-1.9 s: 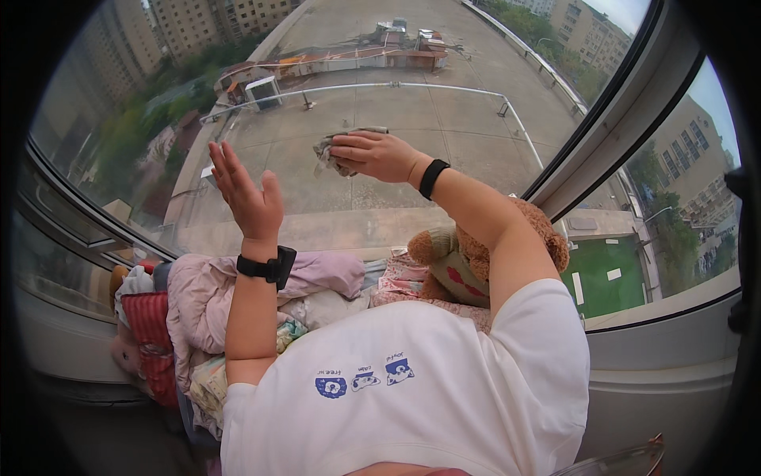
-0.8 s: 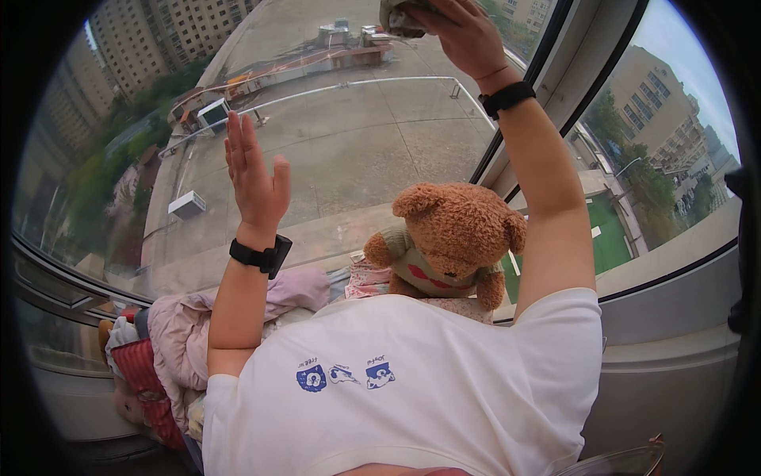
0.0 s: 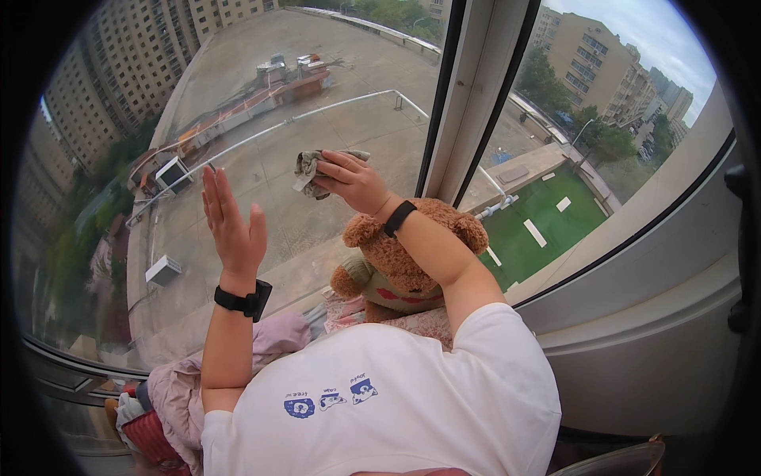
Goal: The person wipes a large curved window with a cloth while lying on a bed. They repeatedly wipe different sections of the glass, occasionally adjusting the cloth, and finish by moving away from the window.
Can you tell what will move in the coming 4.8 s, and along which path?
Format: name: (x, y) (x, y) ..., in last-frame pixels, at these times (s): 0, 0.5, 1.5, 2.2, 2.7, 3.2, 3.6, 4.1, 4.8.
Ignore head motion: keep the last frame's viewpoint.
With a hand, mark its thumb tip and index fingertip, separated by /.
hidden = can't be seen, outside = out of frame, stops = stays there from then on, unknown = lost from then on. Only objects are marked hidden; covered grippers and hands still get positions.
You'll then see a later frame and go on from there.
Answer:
crumpled gray cloth: (319, 171) outside (344, 175) (205, 56) (44, 265) (60, 333) (108, 354) (146, 327) (93, 333)
left hand: (250, 206)/(218, 168) (254, 203)/(222, 166) (269, 232)/(260, 202) (178, 301)/(166, 286) (128, 379)/(118, 373) (131, 405)/(125, 402) (149, 422)/(145, 418) (140, 405)/(136, 400) (119, 397)/(114, 391)
right hand: (332, 180)/(315, 176) (439, 26)/(429, 1) (356, 178)/(339, 159) (216, 75)/(194, 59) (51, 267)/(41, 274) (66, 339)/(61, 342) (114, 356)/(113, 358) (150, 329)/(149, 328) (101, 336)/(101, 337)

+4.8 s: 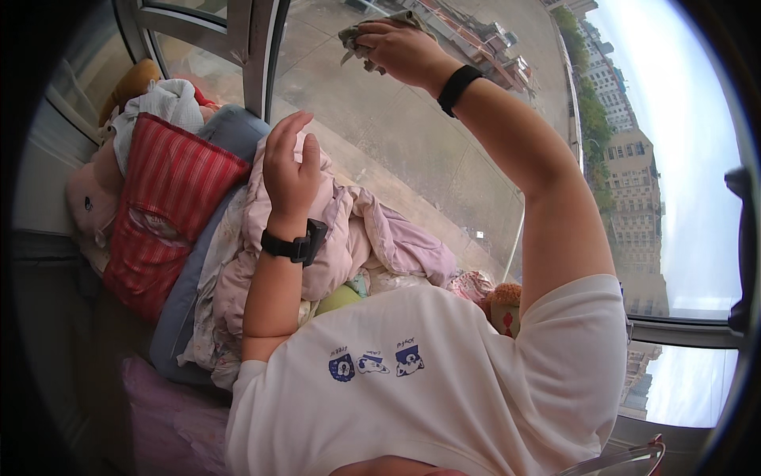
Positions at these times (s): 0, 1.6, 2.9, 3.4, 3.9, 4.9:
crumpled gray cloth: (375, 36) (628, 284) (707, 404) hidden (722, 369) (697, 372)
left hand: (309, 136)/(310, 118) (554, 204)/(598, 208) (672, 343)/(685, 346) (677, 341)/(692, 336) (673, 343)/(689, 337) unknown
right hand: (380, 57)/(371, 54) (625, 291)/(630, 278) (700, 408)/(708, 403) unknown

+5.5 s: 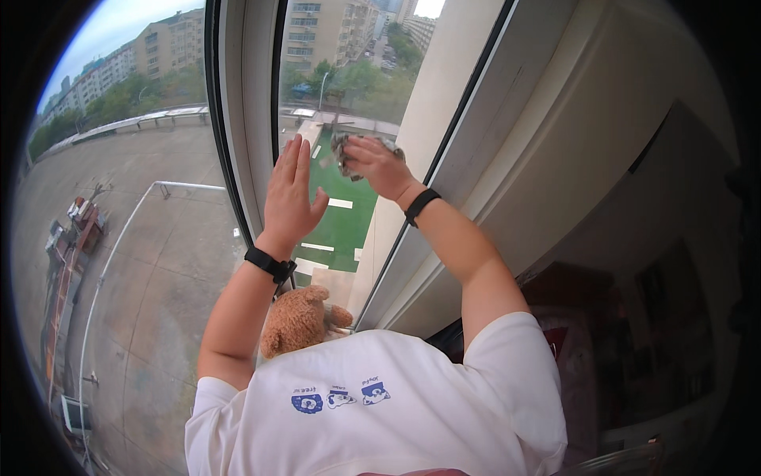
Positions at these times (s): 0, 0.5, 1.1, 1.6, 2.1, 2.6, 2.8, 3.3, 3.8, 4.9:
crumpled gray cloth: (359, 154) (381, 123) (412, 84) (379, 174) (396, 19) (307, 206) (296, 134) (297, 132) (315, 228) (402, 124)
left hand: (315, 188)/(305, 141) (318, 186)/(309, 138) (328, 197)/(323, 153) (313, 216)/(304, 172) (283, 205)/(264, 163) (281, 220)/(265, 182) (277, 216)/(258, 176) (273, 229)/(257, 191) (287, 244)/(271, 207) (327, 244)/(313, 207)
right hand: (357, 166)/(347, 162) outside (419, 95)/(413, 77) (381, 185)/(372, 172) (403, 16)/(401, 1) (308, 219)/(298, 209) (304, 146)/(294, 140) (297, 139)/(290, 129) (320, 236)/(312, 227) (408, 133)/(397, 119)

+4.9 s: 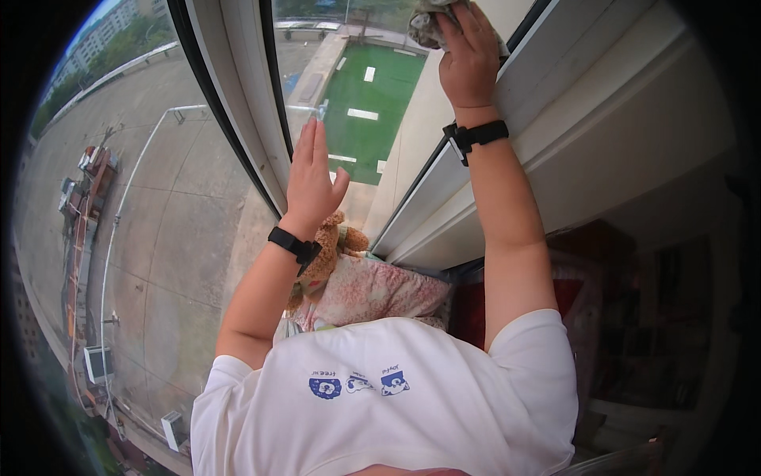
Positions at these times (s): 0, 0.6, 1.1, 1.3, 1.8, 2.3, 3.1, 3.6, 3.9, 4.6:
crumpled gray cloth: (442, 24) (411, 143) (399, 196) (401, 197) (403, 196) (413, 197) (400, 200) (413, 201) (412, 191) (396, 193)
left hand: (338, 167)/(320, 122) (325, 206)/(313, 167) (351, 214)/(341, 172) (358, 211)/(355, 184) (387, 201)/(380, 192) (389, 183)/(382, 170) (381, 166)/(389, 162) (351, 168)/(335, 163) (421, 200)/(403, 181) (386, 178)/(383, 153)
right hand: (450, 36)/(437, 17) (404, 154)/(403, 144) (403, 200)/(403, 181) (410, 197)/(400, 183) (427, 196)/(404, 180) (444, 190)/(427, 176) (426, 203)/(409, 179) (461, 193)/(428, 179) (447, 184)/(411, 169) (412, 189)/(390, 179)

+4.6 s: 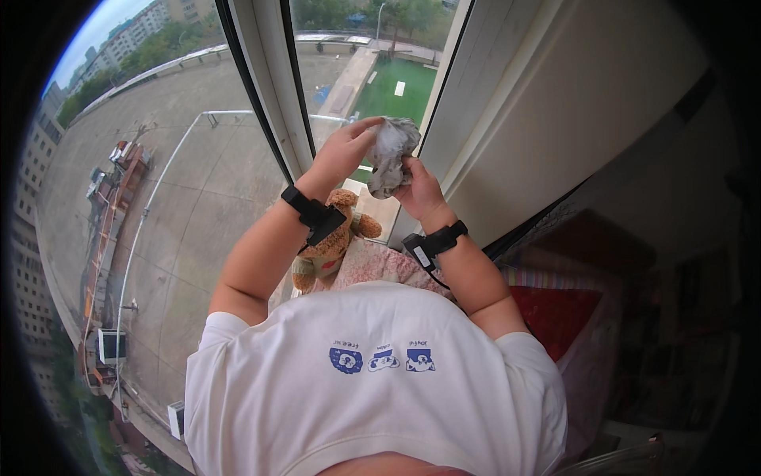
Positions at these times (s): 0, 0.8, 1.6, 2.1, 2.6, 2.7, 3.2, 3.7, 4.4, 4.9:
crumpled gray cloth: (391, 155) (414, 132) outside hidden (316, 57) (333, 104) outside (395, 46) (381, 90) (374, 118)
left hand: (378, 135)/(380, 121) (386, 140)/(375, 122) (329, 121)/(327, 109) (325, 104)/(325, 91) (331, 117)/(330, 105) (328, 127)/(328, 115) (334, 118)/(336, 105) (355, 139)/(358, 127) (335, 161)/(336, 147) (341, 185)/(340, 174)
right hand: (405, 153)/(389, 146) (414, 129)/(415, 112) outside unknown

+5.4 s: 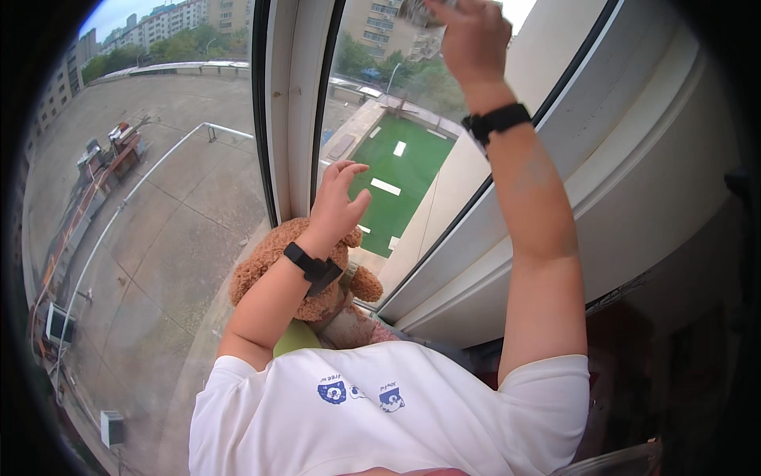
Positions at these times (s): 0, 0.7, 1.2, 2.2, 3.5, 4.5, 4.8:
crumpled gray cloth: (420, 12) (331, 159) hidden hidden (410, 200) (340, 81) (381, 71)
left hand: (362, 191)/(362, 169) (336, 222)/(330, 200) (297, 260)/(299, 244) (303, 249)/(310, 232) (313, 255)/(319, 250) stops
right hand: (443, 26)/(427, 11) (339, 180)/(330, 173) (382, 80)/(374, 73) unknown

